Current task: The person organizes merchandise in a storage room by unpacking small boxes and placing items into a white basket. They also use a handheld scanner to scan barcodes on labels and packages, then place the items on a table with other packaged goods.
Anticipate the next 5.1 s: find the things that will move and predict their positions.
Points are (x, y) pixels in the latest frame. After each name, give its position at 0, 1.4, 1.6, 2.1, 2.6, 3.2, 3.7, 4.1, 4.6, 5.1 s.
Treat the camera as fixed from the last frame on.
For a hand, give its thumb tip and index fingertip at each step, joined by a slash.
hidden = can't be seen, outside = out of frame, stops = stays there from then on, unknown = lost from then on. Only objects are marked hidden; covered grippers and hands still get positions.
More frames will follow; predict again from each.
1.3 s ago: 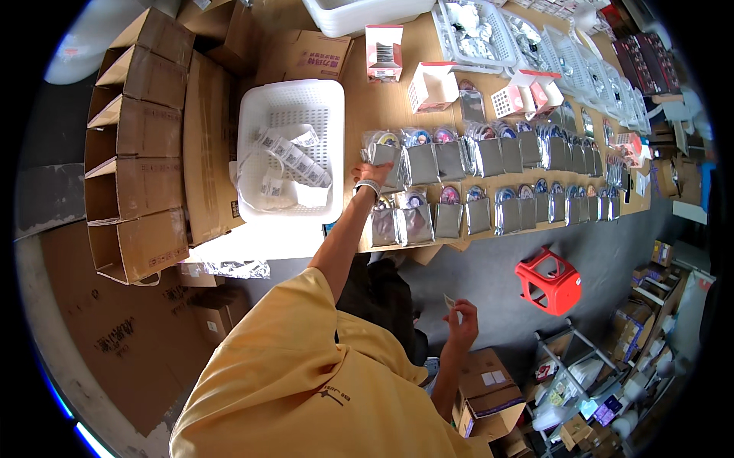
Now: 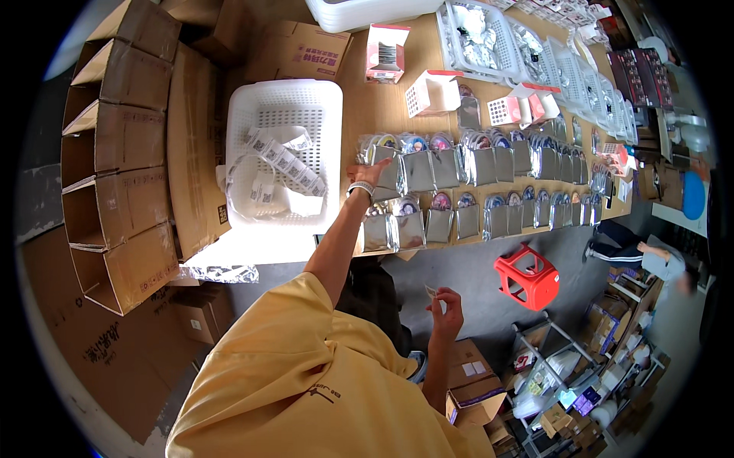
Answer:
stack of silver foil badge packets: (381, 164) (404, 219) (422, 239) (429, 262) (422, 259) (411, 248) (389, 260) (401, 288) (451, 350) (489, 369)
small white barcode label: (434, 295) (489, 278) (522, 296) (445, 401) (435, 399) (433, 399) (500, 361) (525, 321) (508, 323) (522, 350)
left hand: (390, 160)/(355, 171) (415, 246)/(383, 208) (423, 261)/(398, 217) (422, 272)/(414, 242) (423, 272)/(402, 239) (414, 271)/(384, 225) (385, 274)/(378, 234) (389, 312)/(397, 270) (451, 370)/(458, 328) (486, 386)/(492, 353)
right hand: (433, 300)/(437, 298) (490, 293)/(493, 280) (522, 310)/(524, 298) (462, 394)/(475, 405) (449, 392)/(467, 404) (445, 395)/(464, 401) (508, 372)/(506, 355) (529, 334)/(530, 328) (511, 330)/(517, 328) (530, 351)/(532, 349)

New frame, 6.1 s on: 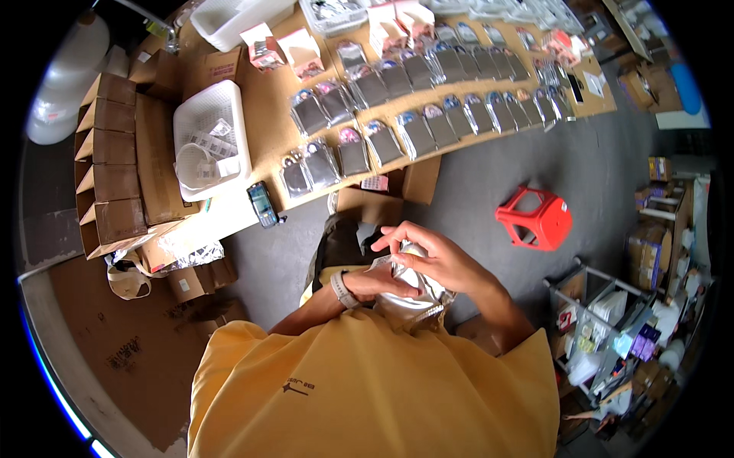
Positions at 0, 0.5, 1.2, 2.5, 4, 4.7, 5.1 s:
stack of silver foil badge packets: (411, 292) (306, 115) (263, 42) (244, 79) (267, 94) (278, 132) (275, 131)
small white barcode label: (386, 109) (381, 76) (326, 70) hidden hidden hidden hidden
left hand: (415, 299)/(429, 269) (310, 121)/(306, 109) (266, 45)/(263, 43) (229, 89)/(234, 85) (273, 108)/(254, 80) (274, 146)/(259, 122) (270, 134)/(257, 124)
right hand: (397, 256)/(397, 254) (390, 76)/(385, 69) (321, 74)/(321, 68) (316, 73)/(315, 67) (270, 116)/(279, 81) (282, 147)/(281, 115) (277, 150)/(281, 114)

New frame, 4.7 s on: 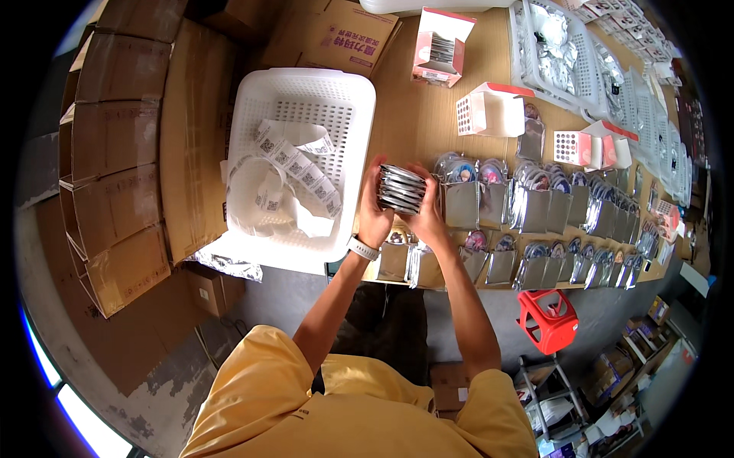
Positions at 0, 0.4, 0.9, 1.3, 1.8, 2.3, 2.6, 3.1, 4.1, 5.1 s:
stack of silver foil badge packets: (401, 189) (401, 192) (394, 190) (391, 188) (394, 181) (423, 173) (539, 136) (509, 111) (501, 122) (492, 121)
small open pink and white box: (491, 111) (491, 111) (491, 111) (491, 111) (491, 111) (491, 111) (488, 108) (487, 114) (497, 114) (505, 118)
left hand: (388, 206)/(381, 160) (396, 201)/(378, 163) (397, 182)/(383, 161) (397, 186)/(386, 165) (390, 189)/(380, 165) (393, 197)/(381, 167) (477, 127)/(463, 99) (470, 114)/(463, 107) (479, 116)/(471, 108) (479, 133)/(478, 105)
right hand: (394, 206)/(417, 169) (389, 211)/(420, 171) (403, 209)/(407, 166) (411, 203)/(410, 168) (404, 197)/(401, 174) (418, 197)/(442, 151) (530, 165)/(555, 118) (514, 138)/(519, 88) (511, 146)/(510, 102) (490, 149)/(502, 115)

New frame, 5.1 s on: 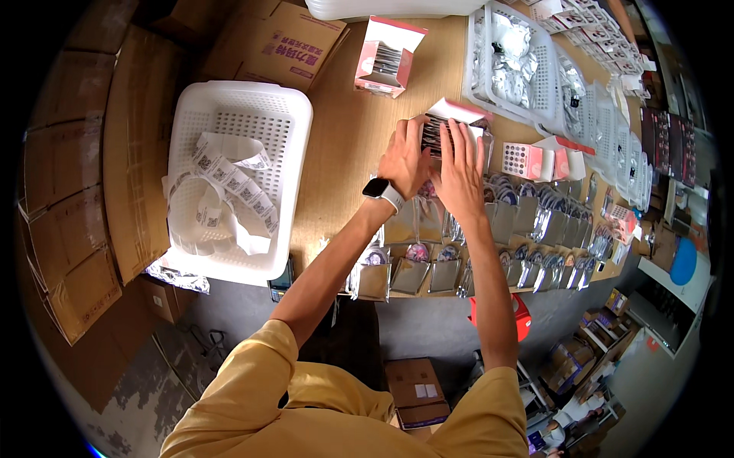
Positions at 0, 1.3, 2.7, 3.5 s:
stack of silver foil badge packets: (436, 137) (372, 106) stops
small open pink and white box: (452, 133) (378, 100) stops
left hand: (423, 147)/(424, 119) (344, 126)/(344, 103) (294, 270)/(302, 256) (300, 368)/(302, 360)
right hand: (434, 163)/(449, 129) (399, 128)/(401, 120) (397, 172)/(401, 160) (402, 349)/(406, 348)

